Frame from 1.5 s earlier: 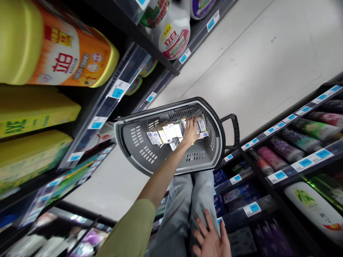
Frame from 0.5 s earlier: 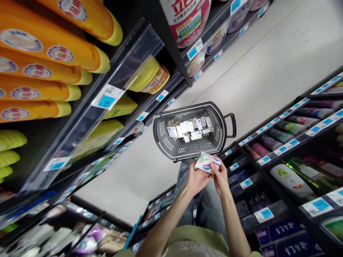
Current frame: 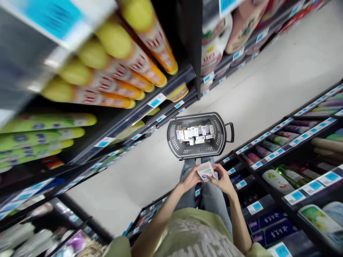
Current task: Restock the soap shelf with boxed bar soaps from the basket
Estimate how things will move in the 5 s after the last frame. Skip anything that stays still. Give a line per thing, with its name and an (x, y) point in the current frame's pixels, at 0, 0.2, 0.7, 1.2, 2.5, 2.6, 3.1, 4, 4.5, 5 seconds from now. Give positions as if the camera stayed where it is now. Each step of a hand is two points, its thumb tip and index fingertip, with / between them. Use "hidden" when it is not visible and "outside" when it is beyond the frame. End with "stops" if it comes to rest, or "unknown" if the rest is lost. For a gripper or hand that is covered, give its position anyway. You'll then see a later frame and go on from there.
white and pink boxed bar soap: (206, 171) (205, 188) (194, 233) outside outside outside outside outside outside outside
left hand: (200, 165)/(208, 168) (201, 182)/(202, 185) outside/(172, 205) outside/(129, 233) unknown
right hand: (208, 176)/(210, 167) (208, 195)/(208, 182) outside/(220, 217) outside/(190, 254) outside outside outside outside outside outside

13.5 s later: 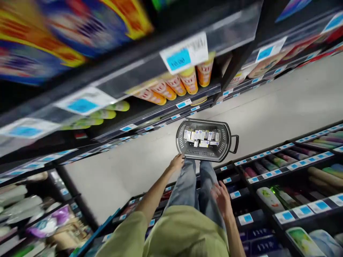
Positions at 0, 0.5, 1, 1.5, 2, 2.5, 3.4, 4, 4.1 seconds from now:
white and green boxed bar soap: hidden (198, 134) (198, 140) (163, 192) hidden hidden hidden hidden hidden
left hand: (184, 161)/(186, 156) (199, 137)/(203, 130) (197, 146)/(196, 134) (179, 205)/(115, 195) unknown

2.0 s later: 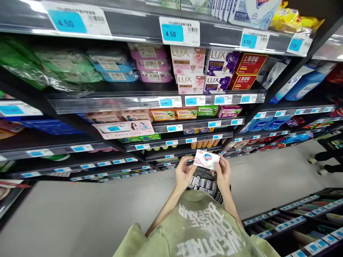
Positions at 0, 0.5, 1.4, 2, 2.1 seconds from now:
white and green boxed bar soap: (206, 160) (204, 162) (208, 169) (198, 178) (197, 174)
left hand: (196, 165)/(193, 158) (194, 169)/(187, 154) (201, 175)/(200, 156) (192, 175)/(195, 168) (190, 174)/(193, 168)
right hand: (216, 163)/(218, 155) (214, 163)/(214, 155) (218, 166)/(203, 160) (196, 193)/(206, 170) (193, 188)/(208, 169)

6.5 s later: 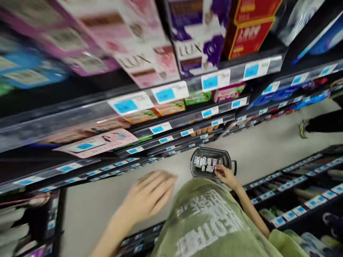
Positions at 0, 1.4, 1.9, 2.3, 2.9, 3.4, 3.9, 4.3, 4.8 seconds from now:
white and yellow boxed bar soap: hidden (203, 159) (208, 170) (213, 170) (218, 167) (194, 179) (185, 182) (190, 183) (194, 190)
left hand: (179, 179)/(182, 172) (203, 159)/(201, 157) (206, 168)/(204, 168) (210, 169)/(208, 169) (212, 168)/(210, 166) (188, 188)/(183, 171) (178, 192)/(174, 174) (182, 192)/(178, 176) (196, 197)/(190, 177)
right hand: (215, 172)/(214, 168) (220, 184)/(217, 185) (213, 171)/(213, 171) (217, 170)/(216, 170) (223, 176)/(225, 163) (202, 187)/(203, 168) (193, 190)/(194, 169) (197, 190)/(198, 170) (201, 202)/(203, 175)

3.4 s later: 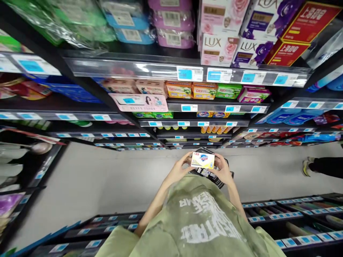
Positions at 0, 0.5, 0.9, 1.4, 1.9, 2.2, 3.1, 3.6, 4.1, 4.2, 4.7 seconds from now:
white and yellow boxed bar soap: (203, 161) (195, 160) (199, 162) (201, 168) (210, 168) (212, 168) (215, 163) (209, 160) (211, 162) stops
left hand: (195, 166)/(194, 151) (186, 165)/(186, 151) (189, 167)/(190, 153) (201, 175)/(200, 156) (216, 182)/(216, 162) (219, 183)/(220, 161) (212, 171)/(213, 154) (209, 165)/(206, 149) (209, 163)/(210, 153) (209, 164)/(210, 153) (206, 162)/(207, 157)
right hand: (208, 169)/(212, 154) (200, 168)/(205, 152) (203, 169)/(208, 154) (206, 179)/(214, 157) (216, 181)/(224, 161) (219, 180)/(228, 163) (224, 169)/(229, 163) (216, 169)/(222, 160) (221, 168)/(224, 161) (221, 168)/(226, 160) (217, 170)/(225, 156)

